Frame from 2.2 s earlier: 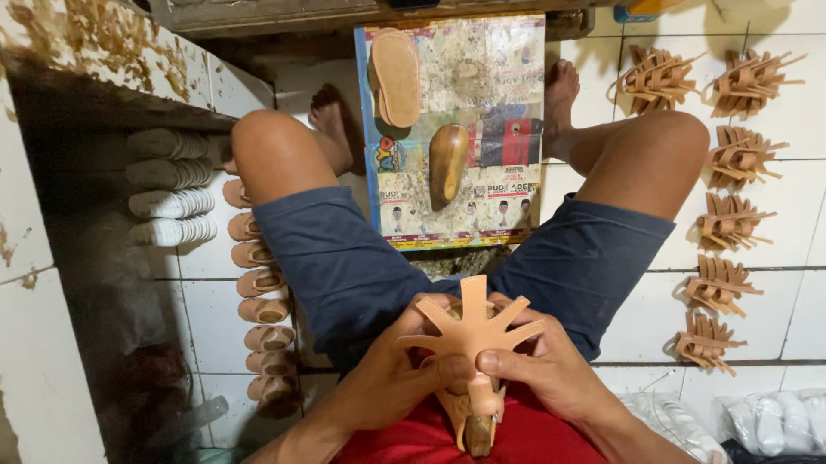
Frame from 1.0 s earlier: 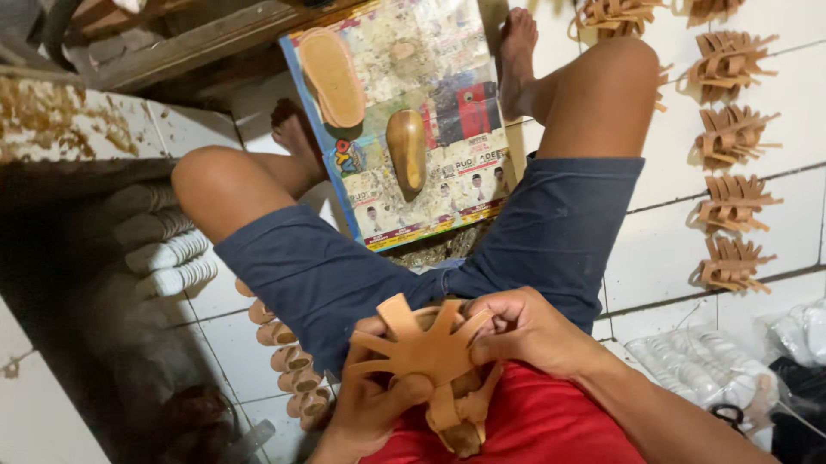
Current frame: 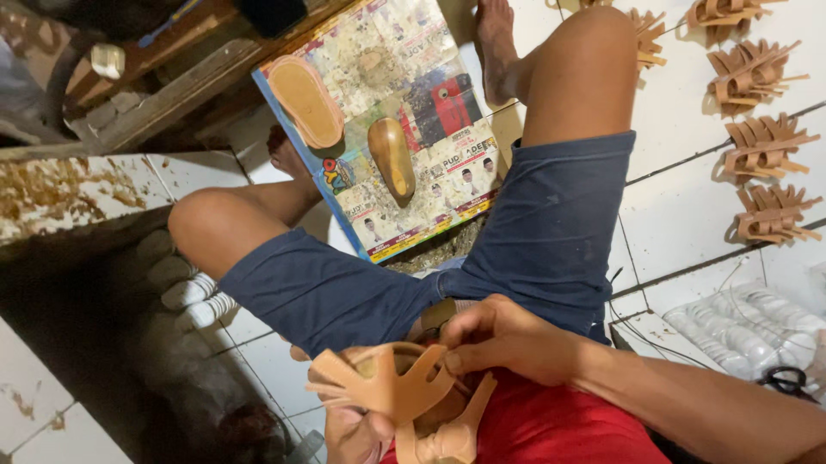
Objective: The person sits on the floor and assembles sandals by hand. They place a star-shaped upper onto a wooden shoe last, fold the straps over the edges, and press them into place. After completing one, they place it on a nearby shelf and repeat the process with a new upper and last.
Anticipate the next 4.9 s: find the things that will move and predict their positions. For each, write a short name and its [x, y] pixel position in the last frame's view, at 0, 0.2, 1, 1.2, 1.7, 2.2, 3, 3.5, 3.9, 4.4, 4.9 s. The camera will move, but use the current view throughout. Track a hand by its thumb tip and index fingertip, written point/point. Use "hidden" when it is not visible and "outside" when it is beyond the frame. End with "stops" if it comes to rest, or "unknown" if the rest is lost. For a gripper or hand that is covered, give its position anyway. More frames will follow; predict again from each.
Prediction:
wooden shoe last with tan sandal upper: [416, 402] [403, 407] [445, 355] [461, 363] [504, 351] [445, 332] [454, 347] [487, 349] [459, 355] [510, 354] [543, 398]
left hand: [380, 418]/[378, 358] [376, 424]/[375, 365] [440, 382]/[439, 313] [439, 390]/[442, 325] [458, 336]/[465, 334] [404, 318]/[427, 297] [417, 325]/[442, 294] [442, 334]/[452, 335] [427, 332]/[443, 316] [468, 330]/[478, 332] [489, 396]/[508, 346]
right hand: [448, 369]/[446, 374] [443, 380]/[435, 372] [452, 357]/[433, 314] [478, 359]/[451, 317] [539, 326]/[501, 286] [444, 306]/[423, 267] [459, 324]/[440, 288] [507, 318]/[479, 278] [474, 334]/[448, 289] [558, 322]/[513, 294] [622, 406]/[560, 379]

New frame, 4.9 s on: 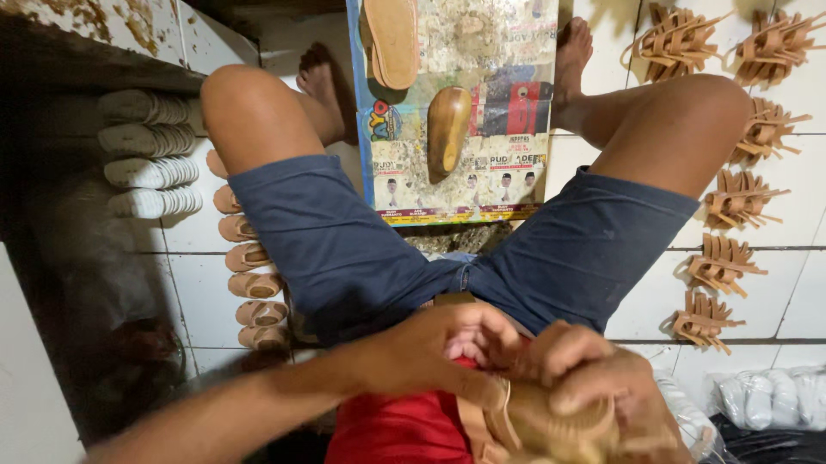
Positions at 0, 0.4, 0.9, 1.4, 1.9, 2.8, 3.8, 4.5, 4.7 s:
wooden shoe last with tan sandal upper: [549, 419] [549, 430] [468, 366] [476, 375] [476, 380] [472, 384] [462, 378] [446, 394] [458, 411]
left hand: [501, 401]/[521, 358] [505, 420]/[537, 371] [463, 348]/[452, 309] [466, 361]/[463, 316] [476, 378]/[470, 326] [472, 391]/[469, 337] [450, 374]/[448, 321] [420, 395]/[428, 335] [433, 433]/[439, 363]
right hand: [629, 451]/[568, 407] [609, 449]/[549, 423] [485, 351]/[465, 262] [475, 291]/[488, 298] [478, 300]/[480, 310] [514, 347]/[499, 321] [544, 343]/[484, 293] [464, 340]/[458, 340] [493, 395]/[410, 290]

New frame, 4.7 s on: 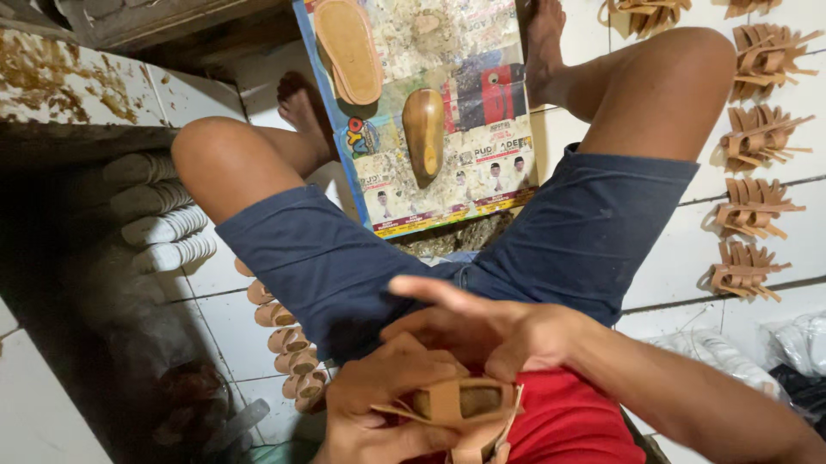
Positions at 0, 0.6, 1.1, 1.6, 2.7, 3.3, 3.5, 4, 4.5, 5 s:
wooden shoe last with tan sandal upper: [465, 415] [465, 376] [483, 392] [501, 374] [508, 380] [510, 417] [499, 362] [440, 209] [461, 211] [447, 215]
left hand: [445, 440]/[440, 369] [453, 368]/[452, 321] [479, 401]/[481, 339] [503, 366]/[472, 282] [465, 372]/[482, 342] [499, 379]/[544, 323] [478, 309]/[502, 276] [416, 205]/[433, 171] [457, 254]/[433, 165] [480, 275]/[448, 186]
right hand: [496, 395]/[402, 301] [503, 311]/[500, 309] [508, 340]/[478, 307] [535, 347]/[528, 249] [537, 370]/[518, 311] [542, 434]/[513, 314] [519, 349]/[515, 232] [472, 278]/[501, 195] [497, 268]/[529, 206] [498, 267]/[508, 220]

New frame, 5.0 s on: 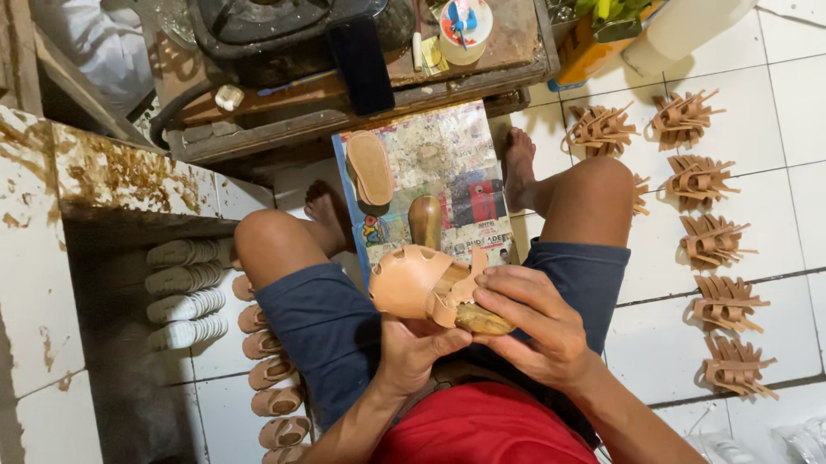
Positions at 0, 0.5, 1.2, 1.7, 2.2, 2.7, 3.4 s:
wooden shoe last with tan sandal upper: [439, 289] [437, 284] [436, 270] [430, 286] [465, 220] [351, 280] [342, 285]
left hand: [465, 336]/[441, 269] [410, 296]/[418, 255] [394, 284]/[422, 252] [427, 318]/[420, 266] [461, 260]/[445, 248] [352, 291]/[345, 278] [336, 288]/[330, 280]
right hand: [480, 332]/[483, 291] [470, 326]/[476, 272] [474, 295]/[476, 253] [469, 322]/[478, 281] [506, 251]/[497, 242] [383, 290]/[377, 256] [339, 268]/[339, 263]

